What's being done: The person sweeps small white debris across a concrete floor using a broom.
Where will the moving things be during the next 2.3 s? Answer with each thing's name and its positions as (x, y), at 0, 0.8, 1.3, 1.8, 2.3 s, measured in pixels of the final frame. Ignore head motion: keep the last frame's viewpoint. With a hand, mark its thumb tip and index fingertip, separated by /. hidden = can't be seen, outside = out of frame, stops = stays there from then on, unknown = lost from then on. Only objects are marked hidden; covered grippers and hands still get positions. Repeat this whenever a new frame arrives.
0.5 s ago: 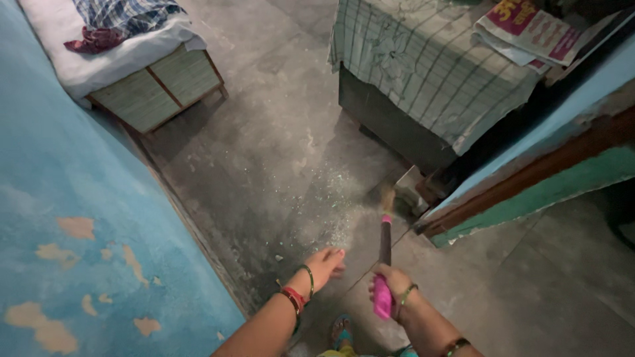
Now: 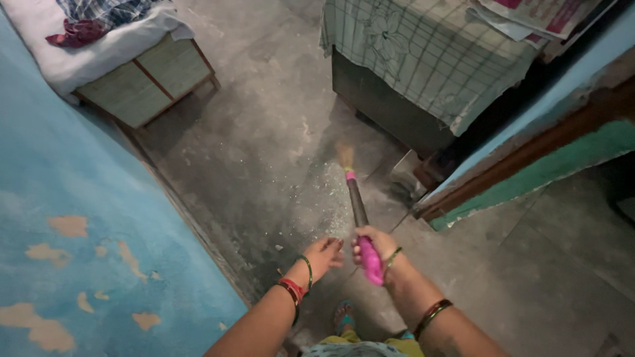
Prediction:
grass broom with pink handle: (357, 206) (377, 202) (400, 178) (404, 189) (362, 188)
left hand: (339, 242)/(342, 244) (341, 236)/(344, 240) (324, 237)/(328, 239) (326, 231)/(328, 234) (326, 221)/(328, 225)
right hand: (360, 230)/(359, 236) (379, 221)/(376, 230) (395, 191)/(395, 196) (400, 208)/(401, 213) (430, 213)/(426, 202)

